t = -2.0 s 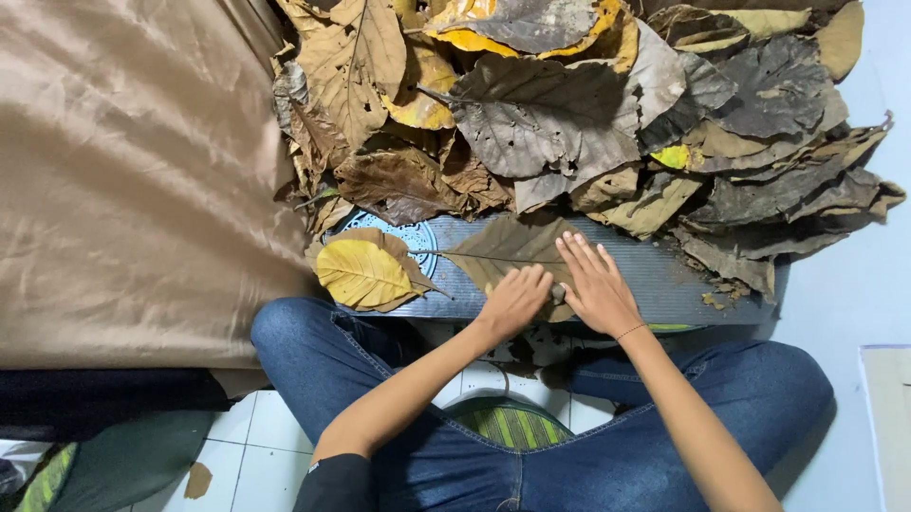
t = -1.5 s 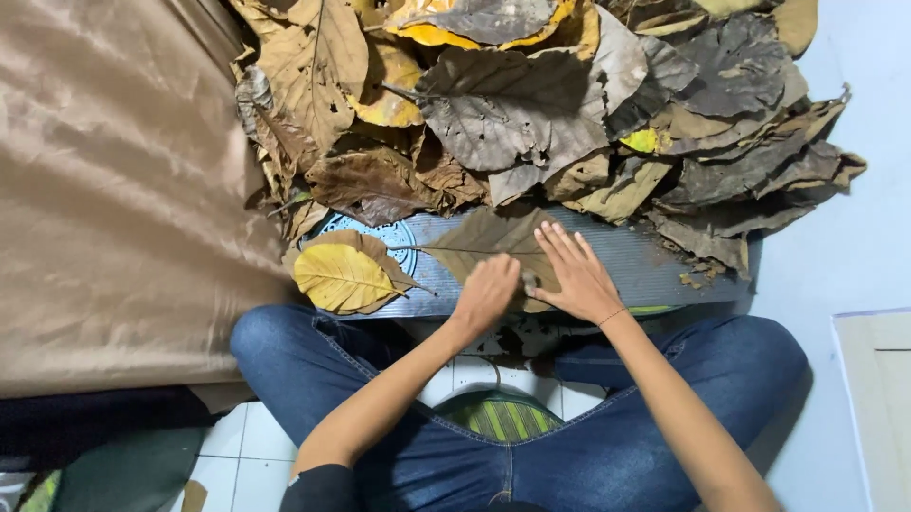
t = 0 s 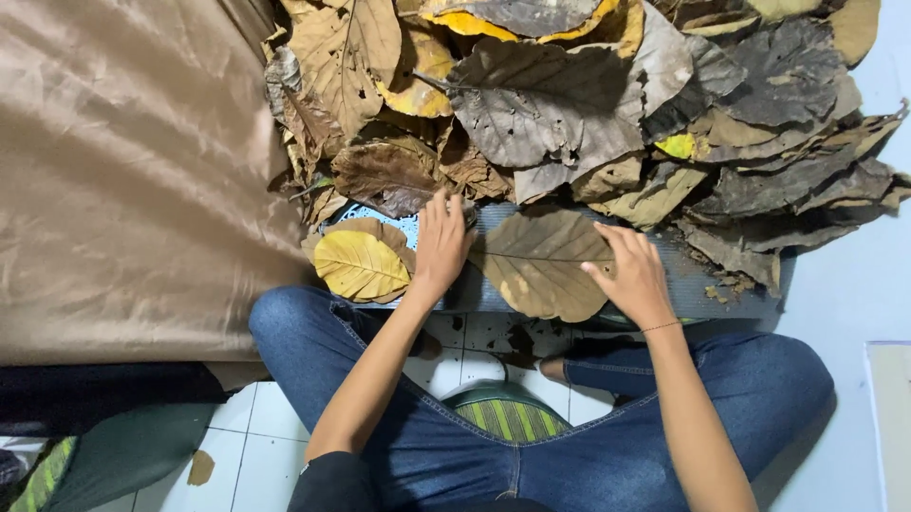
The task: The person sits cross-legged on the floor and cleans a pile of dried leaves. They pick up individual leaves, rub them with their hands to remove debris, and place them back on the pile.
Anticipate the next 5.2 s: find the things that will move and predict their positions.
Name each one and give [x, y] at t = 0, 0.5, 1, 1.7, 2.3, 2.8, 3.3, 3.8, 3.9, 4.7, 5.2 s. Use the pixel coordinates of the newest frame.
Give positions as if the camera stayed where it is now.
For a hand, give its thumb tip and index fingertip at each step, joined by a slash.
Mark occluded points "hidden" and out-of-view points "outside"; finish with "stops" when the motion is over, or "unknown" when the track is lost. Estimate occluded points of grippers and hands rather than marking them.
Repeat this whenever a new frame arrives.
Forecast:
tan-brown dried leaf: [545, 262] [545, 263] [554, 265] [570, 276] [553, 267] [502, 290] [356, 223] [359, 206] [361, 205] [349, 226] [349, 226]
left hand: [473, 235]/[459, 203] [471, 266]/[460, 252] [470, 287]/[468, 275] [518, 337]/[510, 324] [534, 350]/[531, 318] [464, 245]/[459, 240] [325, 230]/[301, 187] [368, 240]/[346, 224] [372, 238]/[348, 227] [386, 178]/[363, 153] [415, 105]/[415, 53]
right hand: [585, 268]/[597, 226] [608, 255]/[628, 240] [627, 235]/[632, 227] [539, 330]/[546, 345] [554, 356]/[571, 358] [553, 381]/[572, 369] [431, 278]/[414, 273] [420, 288]/[413, 271] [431, 296]/[415, 271] [518, 203]/[520, 198] [613, 109]/[619, 99]

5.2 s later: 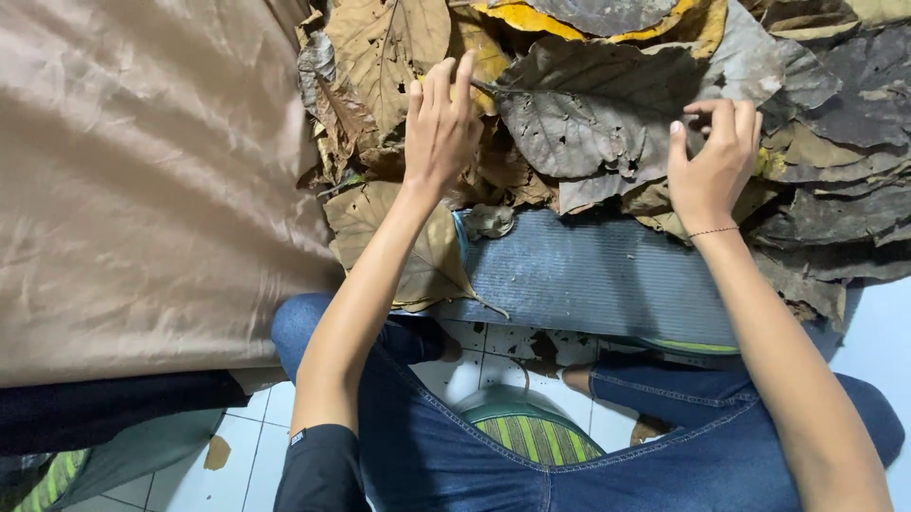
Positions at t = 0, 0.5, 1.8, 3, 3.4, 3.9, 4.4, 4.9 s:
grey dried leaf with holes: [598, 111] [605, 115] [578, 274] [575, 273] [574, 272] [571, 273] [571, 272] [567, 279]
left hand: [460, 109]/[466, 53] [477, 96]/[481, 86] [500, 281]/[483, 275] [498, 285]/[507, 263] [504, 285]/[508, 263] [509, 288]/[509, 264] [508, 288]/[505, 264] [491, 229]/[501, 214]
right hand: [683, 125]/[692, 116] [710, 145]/[728, 118] [659, 289]/[654, 267] [610, 316]/[639, 253] [612, 309]/[639, 253] [606, 313]/[626, 255] stops

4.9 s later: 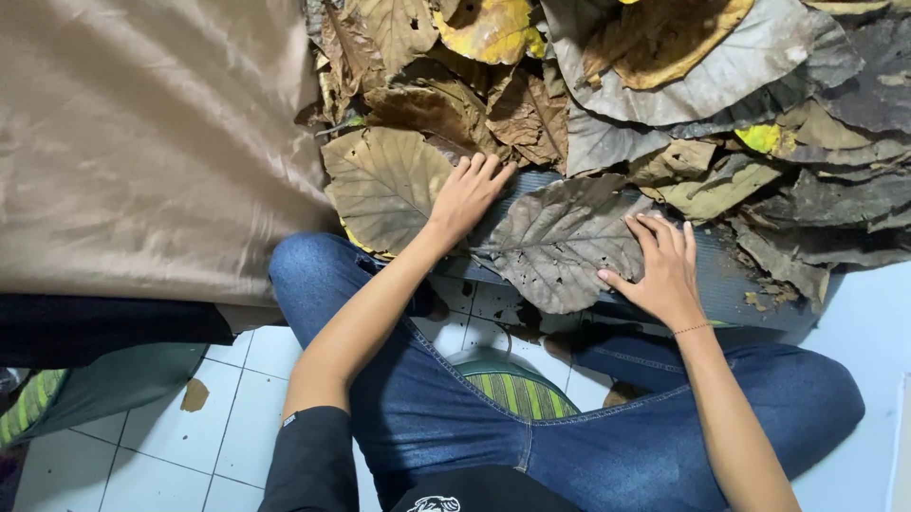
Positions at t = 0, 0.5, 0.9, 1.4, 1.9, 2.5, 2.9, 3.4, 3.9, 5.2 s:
small crumpled grey cloth: [497, 179] [500, 168] [564, 204] [551, 204] [545, 194] [577, 203] [599, 209] [626, 217] [589, 235] [539, 194]
left hand: [496, 185]/[508, 169] [495, 179]/[501, 148] [551, 207]/[569, 186] [540, 212]/[554, 183] [548, 220]/[557, 211] [579, 195]/[585, 185] [596, 194]/[601, 183] [611, 216]/[618, 206] [578, 234]/[580, 230] [540, 216]/[541, 207]
right hand: [599, 278]/[628, 221] [600, 278]/[628, 220] [596, 277]/[624, 217] [603, 273]/[627, 217] [608, 267]/[628, 215] [609, 270]/[618, 221] [608, 266]/[620, 219] [606, 273]/[654, 212] stops

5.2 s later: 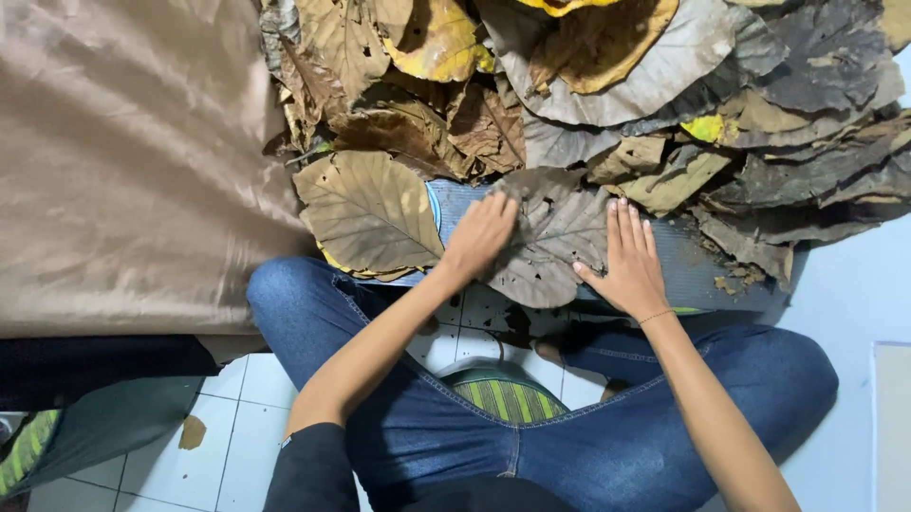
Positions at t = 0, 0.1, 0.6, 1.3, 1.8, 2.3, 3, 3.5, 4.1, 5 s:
grey dried leaf with holes: [547, 238] [545, 239] [543, 238] [547, 243] [544, 240] [542, 240] [540, 238] [549, 243] [552, 246] [555, 267]
small crumpled grey cloth: [504, 202] [538, 226] [560, 263] [541, 221] [574, 215] [587, 209] [608, 209] [579, 212] [545, 215] [578, 244]
left hand: [507, 223]/[507, 214] [536, 250]/[537, 243] [550, 264]/[554, 259] [532, 238]/[538, 221] [568, 239]/[580, 223] [581, 223]/[595, 206] [607, 218]/[608, 210] [565, 204]/[565, 196] [538, 218]/[537, 206] [577, 254]/[576, 236]
right hand: [573, 267]/[610, 206] [573, 268]/[609, 206] [574, 266]/[609, 205] [573, 266]/[608, 206] [574, 267]/[610, 206] [573, 268]/[610, 206] [575, 267]/[611, 216] [573, 268]/[611, 207] [578, 272]/[611, 208] [572, 294]/[605, 231]

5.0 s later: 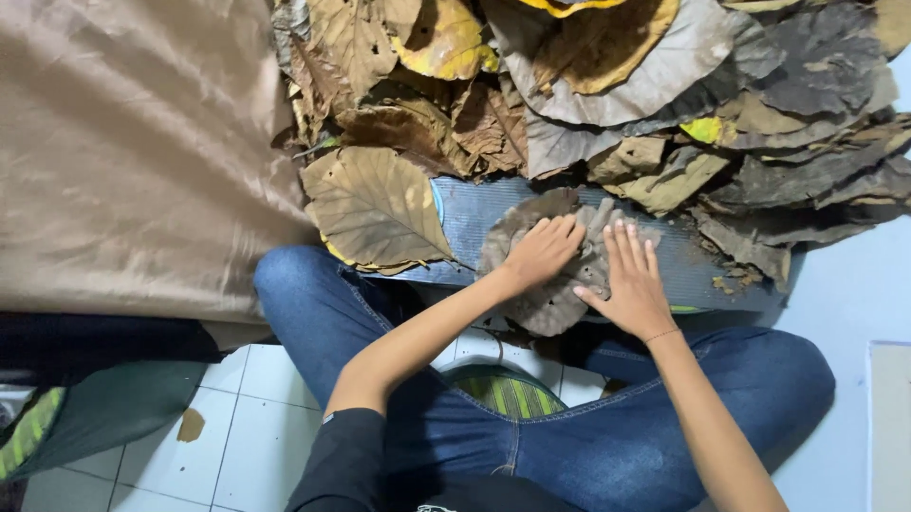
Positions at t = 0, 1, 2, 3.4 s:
small crumpled grey cloth: [578, 242] [535, 195] [502, 205] [588, 247]
left hand: [577, 252]/[576, 233] [534, 207]/[537, 197] [497, 207]/[496, 198] [575, 236]/[586, 232]

